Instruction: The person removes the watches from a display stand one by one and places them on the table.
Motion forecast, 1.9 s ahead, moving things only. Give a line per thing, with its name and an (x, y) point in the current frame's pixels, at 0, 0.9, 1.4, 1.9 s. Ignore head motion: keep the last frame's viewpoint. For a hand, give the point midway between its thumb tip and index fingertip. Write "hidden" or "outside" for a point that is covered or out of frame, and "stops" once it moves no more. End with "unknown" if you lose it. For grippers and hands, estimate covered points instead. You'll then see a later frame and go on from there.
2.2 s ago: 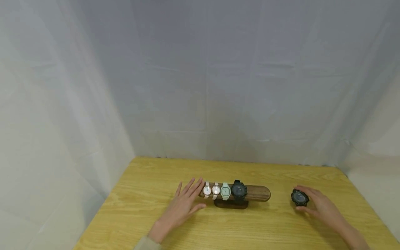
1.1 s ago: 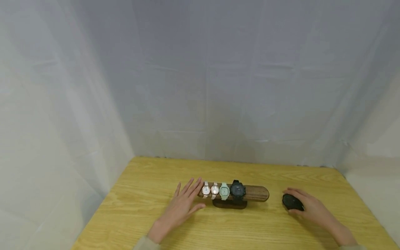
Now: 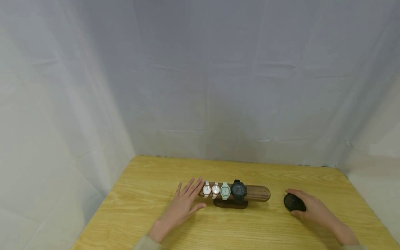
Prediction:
right hand: (280, 199) (277, 199) (274, 190) (263, 182)

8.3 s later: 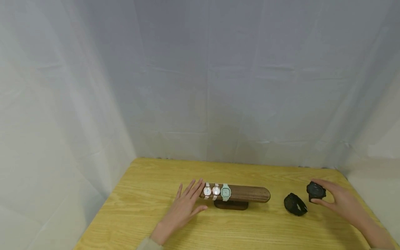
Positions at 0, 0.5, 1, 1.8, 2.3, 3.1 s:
chunky black watch: (316, 191) (322, 197) (322, 202) (322, 205) (325, 207) (325, 207)
right hand: (302, 188) (308, 195) (308, 199) (306, 202) stops

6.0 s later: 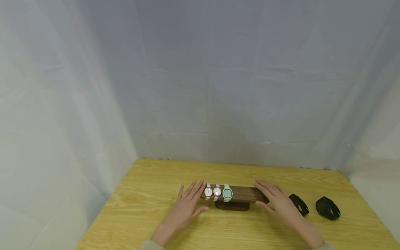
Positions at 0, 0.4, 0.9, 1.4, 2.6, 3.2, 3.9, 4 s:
white round watch: (208, 192) (208, 192) (208, 192) (208, 192) (208, 192) (207, 191) (199, 190) (196, 189)
right hand: (248, 190) (243, 192) (238, 194) stops

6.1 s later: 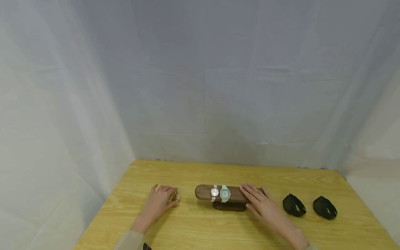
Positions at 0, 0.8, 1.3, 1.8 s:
left hand: (174, 194) (173, 194) (175, 192) (182, 186)

